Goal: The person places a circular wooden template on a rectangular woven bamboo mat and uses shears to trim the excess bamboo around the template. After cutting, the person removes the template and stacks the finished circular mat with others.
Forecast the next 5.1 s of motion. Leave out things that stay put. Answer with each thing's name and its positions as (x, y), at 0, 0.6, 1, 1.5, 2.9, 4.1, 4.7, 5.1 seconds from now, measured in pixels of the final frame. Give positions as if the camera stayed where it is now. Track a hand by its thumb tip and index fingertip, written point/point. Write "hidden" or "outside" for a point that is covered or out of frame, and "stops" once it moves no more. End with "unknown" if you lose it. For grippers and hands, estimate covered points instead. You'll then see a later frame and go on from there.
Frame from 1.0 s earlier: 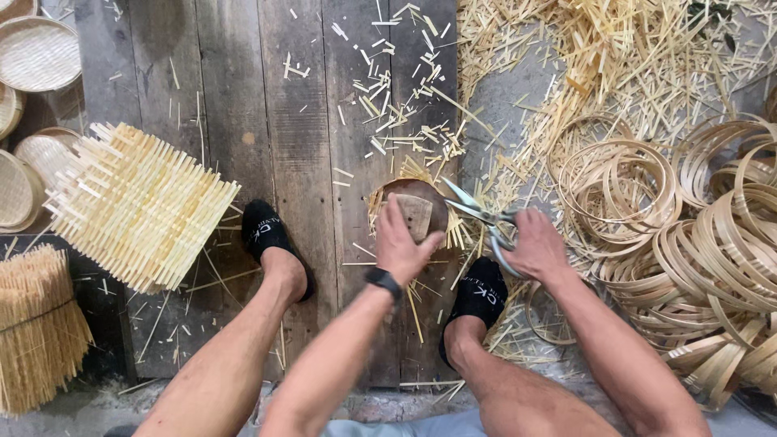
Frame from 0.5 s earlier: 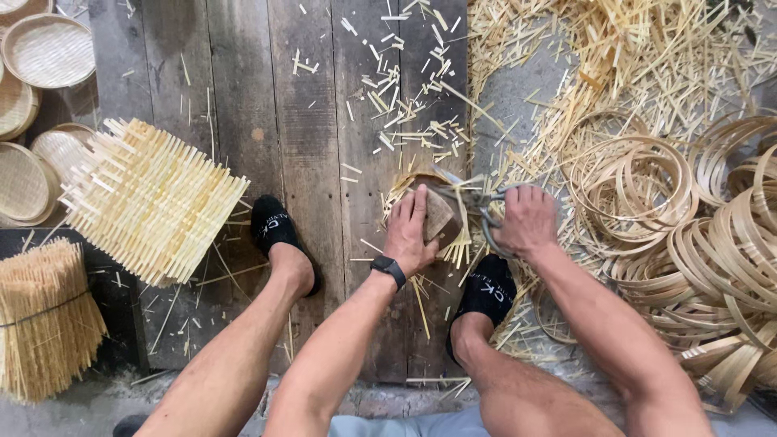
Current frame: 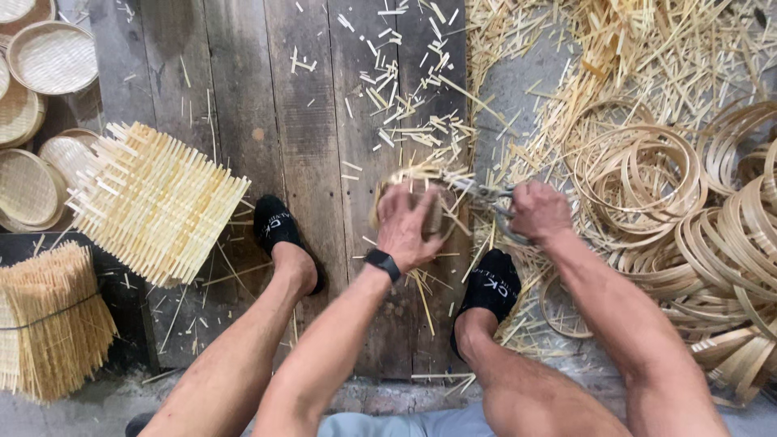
metal shears: (492, 199) (492, 192) (484, 193) (480, 196) (488, 199) (530, 167) stops
round wooden template with block handle: (421, 214) (423, 199) (425, 203) (424, 211) (421, 212) (434, 232) stops
left hand: (431, 239)/(427, 181) (438, 229)/(427, 181) (425, 238)/(439, 192) (433, 234)/(408, 179) (429, 243)/(447, 205) (424, 192)/(418, 190) (397, 221)/(393, 217) (417, 244)/(422, 240)
right hand: (513, 204)/(521, 203) (501, 202)/(524, 194) (500, 207)/(524, 191) (497, 210)/(517, 198) (505, 203)/(519, 195) (461, 216)/(467, 216) (469, 230)/(469, 228) (459, 238)/(458, 245)

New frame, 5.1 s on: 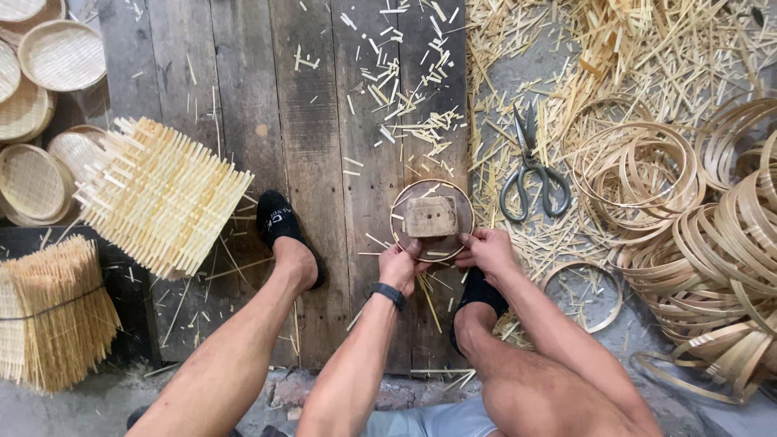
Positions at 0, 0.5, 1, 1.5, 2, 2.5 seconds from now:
round wooden template with block handle: (431, 220) (444, 217) (476, 229) (432, 223) (404, 200) (407, 233)
round woven bamboo mat: hidden (430, 201) (399, 231) hidden hidden hidden
thin bamboo ring: (432, 221) (430, 201) (399, 231) hidden hidden hidden
square woven bamboo mat: (163, 198) (163, 198) (163, 198) (163, 198) (158, 184) (357, 172)
left hand: (418, 241)/(422, 238) (416, 216)/(412, 199) (366, 233)/(370, 234) (414, 201)/(427, 213) (225, 202)/(188, 180) (370, 231)/(384, 219)
right hand: (459, 235)/(458, 243) (430, 229)/(455, 207) (492, 231)/(479, 223) (467, 218)/(451, 211) (434, 214)/(427, 223) (472, 198)/(447, 204)

